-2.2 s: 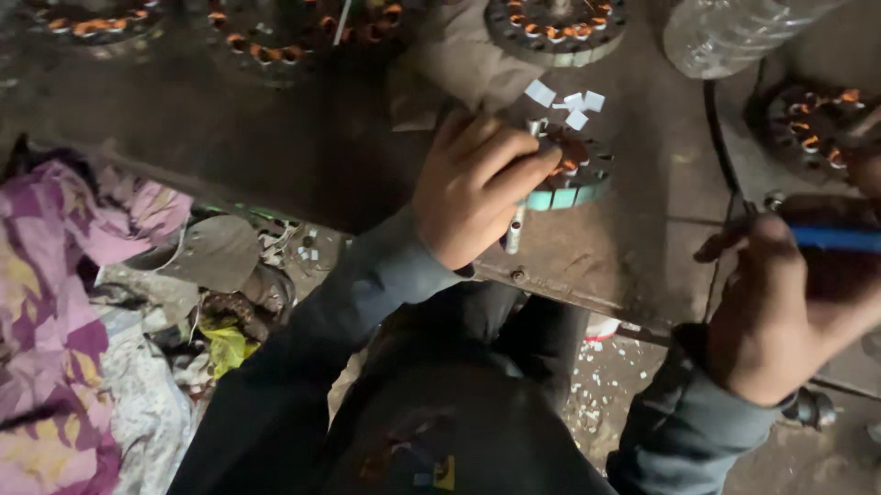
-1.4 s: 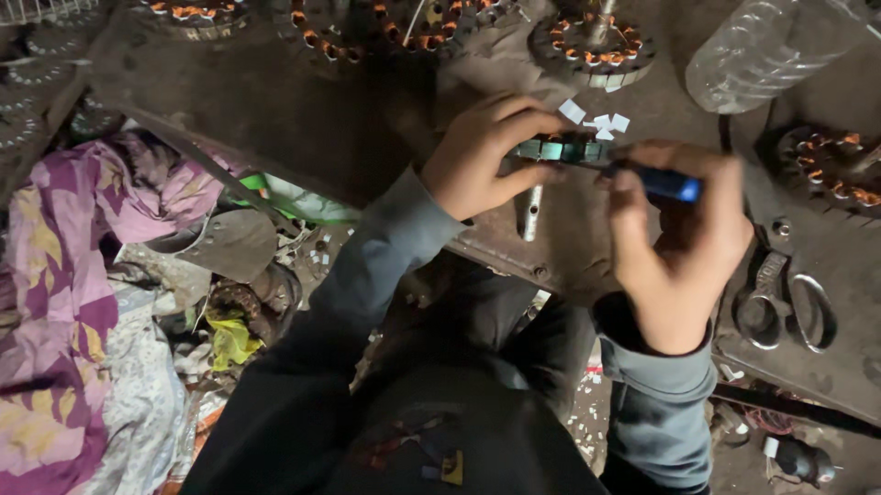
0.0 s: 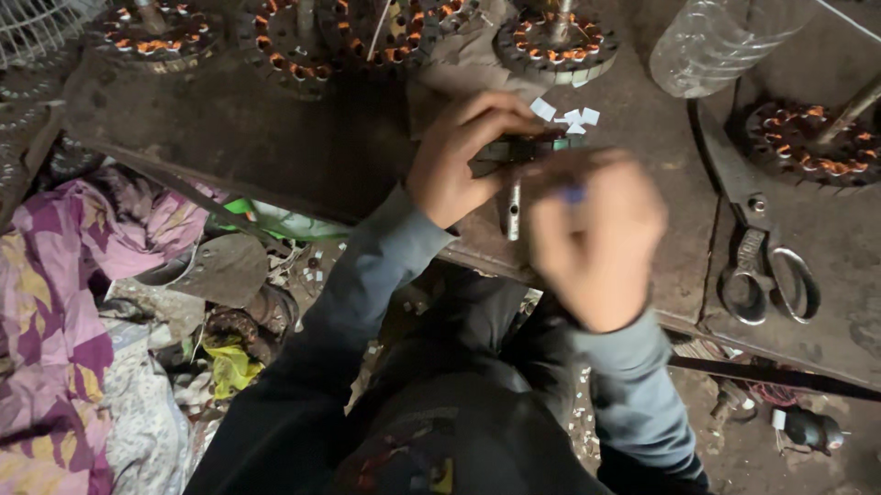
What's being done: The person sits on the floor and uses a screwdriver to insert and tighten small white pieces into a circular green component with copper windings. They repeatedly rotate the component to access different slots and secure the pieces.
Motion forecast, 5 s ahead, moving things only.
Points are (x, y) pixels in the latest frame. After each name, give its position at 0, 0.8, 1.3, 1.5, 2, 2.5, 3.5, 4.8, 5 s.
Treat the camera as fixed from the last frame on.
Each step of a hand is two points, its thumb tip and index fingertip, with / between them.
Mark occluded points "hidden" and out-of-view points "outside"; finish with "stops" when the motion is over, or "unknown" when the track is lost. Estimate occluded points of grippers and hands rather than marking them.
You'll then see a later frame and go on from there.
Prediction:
green stator with copper windings and metal shaft: (523, 148) (524, 151) (503, 158) (501, 159) (501, 158) (498, 162) (501, 155) (505, 148) (504, 148)
blue-handled screwdriver: (564, 190) (662, 237) (544, 221) (531, 215) (526, 207) (528, 208) (593, 225) (627, 160) (627, 160)
left hand: (527, 171)/(525, 131) (532, 182)/(522, 130) (517, 192)/(501, 140) (517, 190)/(500, 140) (515, 184)/(500, 143) (514, 182)/(499, 140) (513, 170)/(497, 138) (500, 176)/(496, 136) (497, 175)/(493, 138)
right hand: (549, 190)/(563, 173) (653, 217)/(680, 214) (543, 228)/(546, 204) (539, 218)/(533, 201) (529, 212)/(518, 223) (532, 214)/(531, 211) (587, 230)/(588, 212) (556, 180)/(559, 175) (545, 184)/(541, 173)

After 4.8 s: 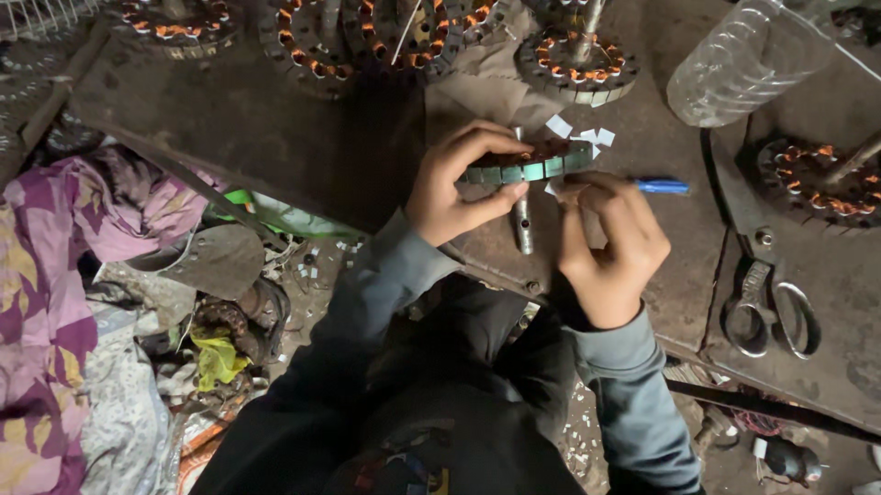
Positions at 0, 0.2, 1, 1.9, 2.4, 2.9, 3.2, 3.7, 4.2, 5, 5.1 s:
green stator with copper windings and metal shaft: (527, 164) (526, 164) (534, 160) (544, 157) (549, 163) stops
blue-handled screwdriver: (639, 186) (639, 186) (639, 186) (639, 186) (639, 186) (639, 186) (639, 186) (639, 186) (639, 186) (580, 240) (570, 244)
left hand: (520, 191)/(520, 152) (516, 190)/(516, 153) (524, 183)/(535, 143) (528, 191)/(547, 144) (532, 189)/(542, 149) (549, 190)/(545, 144) (542, 187)/(543, 147) (537, 191)/(537, 153) (547, 200)/(543, 153) stops
right hand: (575, 199)/(580, 194) (565, 202)/(563, 191) (544, 196)/(547, 181) (553, 208)/(551, 176) (539, 215)/(548, 182) (540, 199)/(585, 133) (541, 196)/(576, 142) (545, 191)/(575, 136) (598, 201)/(629, 141) (593, 254)/(592, 239) (581, 247)/(583, 236)

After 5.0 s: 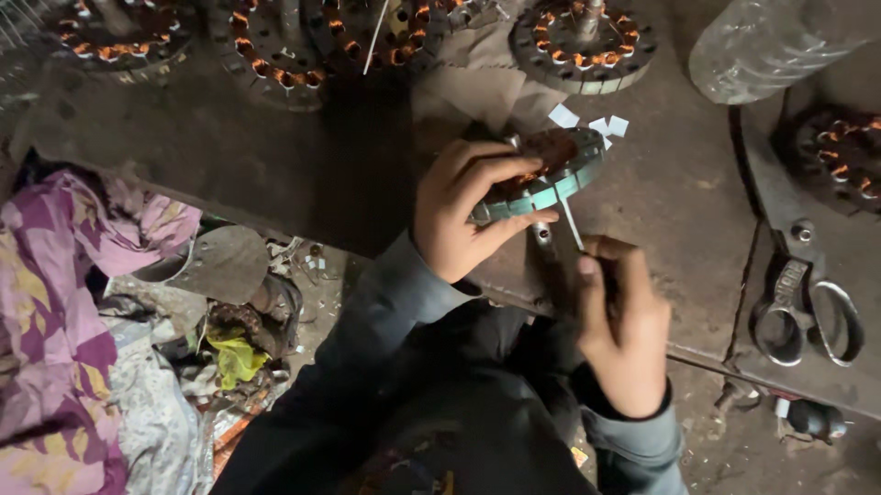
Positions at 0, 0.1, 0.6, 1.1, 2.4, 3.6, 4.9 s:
green stator with copper windings and metal shaft: (541, 180) (539, 181) (542, 185) (548, 178) (555, 168) (553, 172) (550, 173)
blue-handled screwdriver: (582, 250) (570, 258) (554, 243) (554, 222) (574, 228) (650, 265) (684, 214)
left hand: (547, 213)/(528, 162) (547, 215)/(527, 164) (547, 219)/(530, 169) (547, 202)/(537, 161) (558, 194)/(531, 152) (556, 193)/(556, 147) (571, 192)/(561, 154)
right hand: (596, 270)/(596, 251) (581, 266)/(585, 251) (557, 252)/(545, 254) (558, 233)/(551, 249) (583, 246)/(576, 243) (636, 257)/(698, 267) (654, 210)/(704, 201)

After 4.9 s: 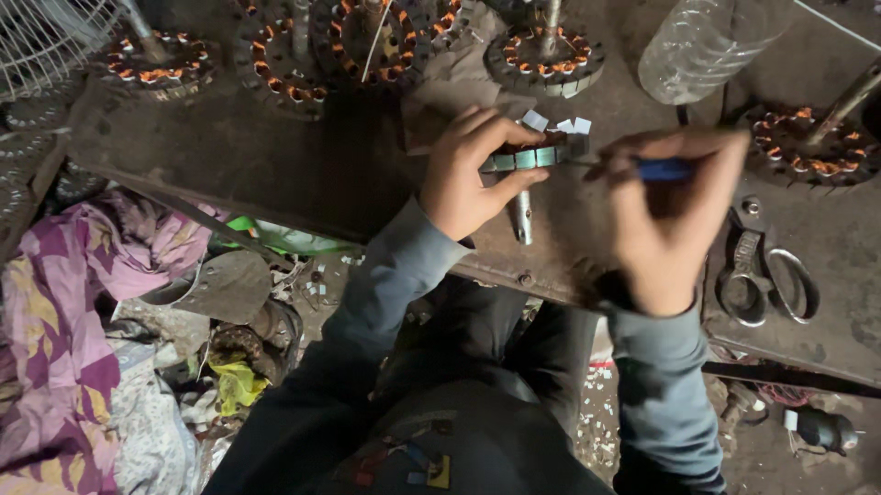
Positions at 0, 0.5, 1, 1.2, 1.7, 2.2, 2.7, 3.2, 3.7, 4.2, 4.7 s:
blue-handled screwdriver: (630, 166) (731, 178) hidden hidden hidden (640, 217) stops
small white insulation piece: (584, 131) (584, 131) hidden hidden hidden (546, 168) (537, 171) (541, 167) hidden hidden hidden
left hand: (544, 172)/(533, 139) (524, 176)/(513, 143) (525, 180)/(513, 143) (523, 178)/(511, 141) (521, 181)/(518, 138) (518, 178)/(505, 144) (517, 177)/(509, 144) stops
right hand: (609, 171)/(644, 155) (708, 175)/(730, 181) (613, 165)/(599, 120) (599, 160)/(574, 114) (597, 180)/(604, 170) (570, 190)/(567, 172) (555, 189)/(551, 181) (552, 186)/(553, 178) (539, 189)/(538, 172) (547, 200)/(543, 179) (557, 183)/(557, 174)

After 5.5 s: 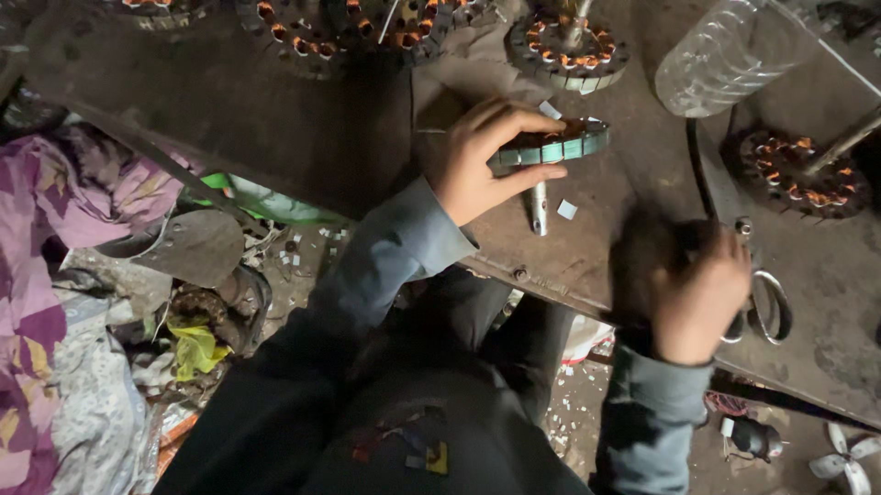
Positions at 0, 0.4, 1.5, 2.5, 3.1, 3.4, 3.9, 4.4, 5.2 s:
green stator with copper windings and metal shaft: (548, 146) (549, 148) (546, 148) (548, 151) (549, 150) (545, 158) (545, 153) (551, 155) (556, 162)
blue-handled screwdriver: (653, 219) (647, 214) (591, 192) (693, 184) (625, 190) (636, 195) (652, 202) (642, 165) (642, 165)
small white insulation piece: (567, 209) (567, 209) (567, 209) (567, 209) (567, 209) (567, 209) (567, 209) (570, 200) (576, 184)
left hand: (558, 171)/(550, 128) (556, 170)/(555, 127) (550, 170)/(551, 132) (555, 174)/(545, 140) (553, 174)/(546, 141) (553, 177)/(543, 144) (550, 178)/(546, 135) (555, 182)/(549, 138) (550, 189)/(552, 146)
right hand: (664, 231)/(682, 233) (677, 219)/(687, 229) (607, 222)/(605, 192) (712, 183)/(718, 190) (646, 211)/(641, 200) (661, 189)/(677, 178) (643, 247)/(646, 220) (584, 240)/(578, 218) (595, 196)/(597, 184)

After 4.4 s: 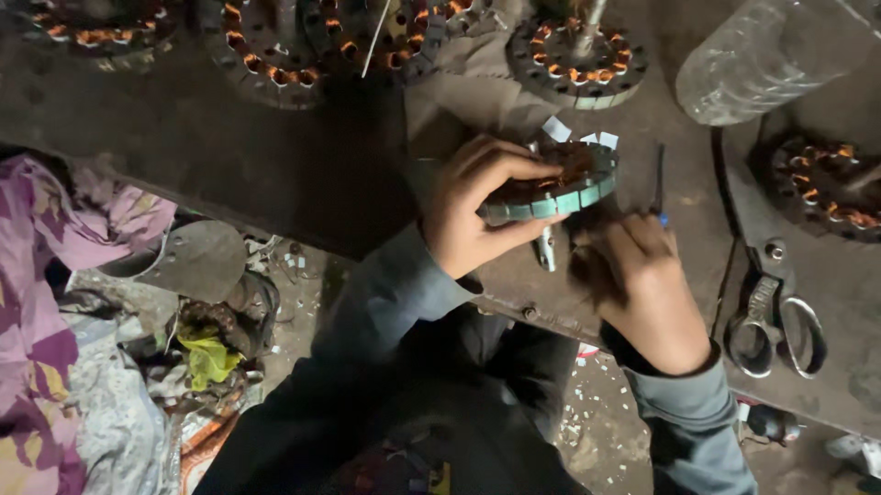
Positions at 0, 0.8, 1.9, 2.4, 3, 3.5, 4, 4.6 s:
right hand: (592, 267)/(586, 245) (603, 231)/(605, 220) (576, 232)/(583, 218) (586, 228)/(595, 214) (589, 231)/(600, 218) (581, 234)/(585, 214) (575, 248)/(580, 225) (584, 233)/(588, 218)

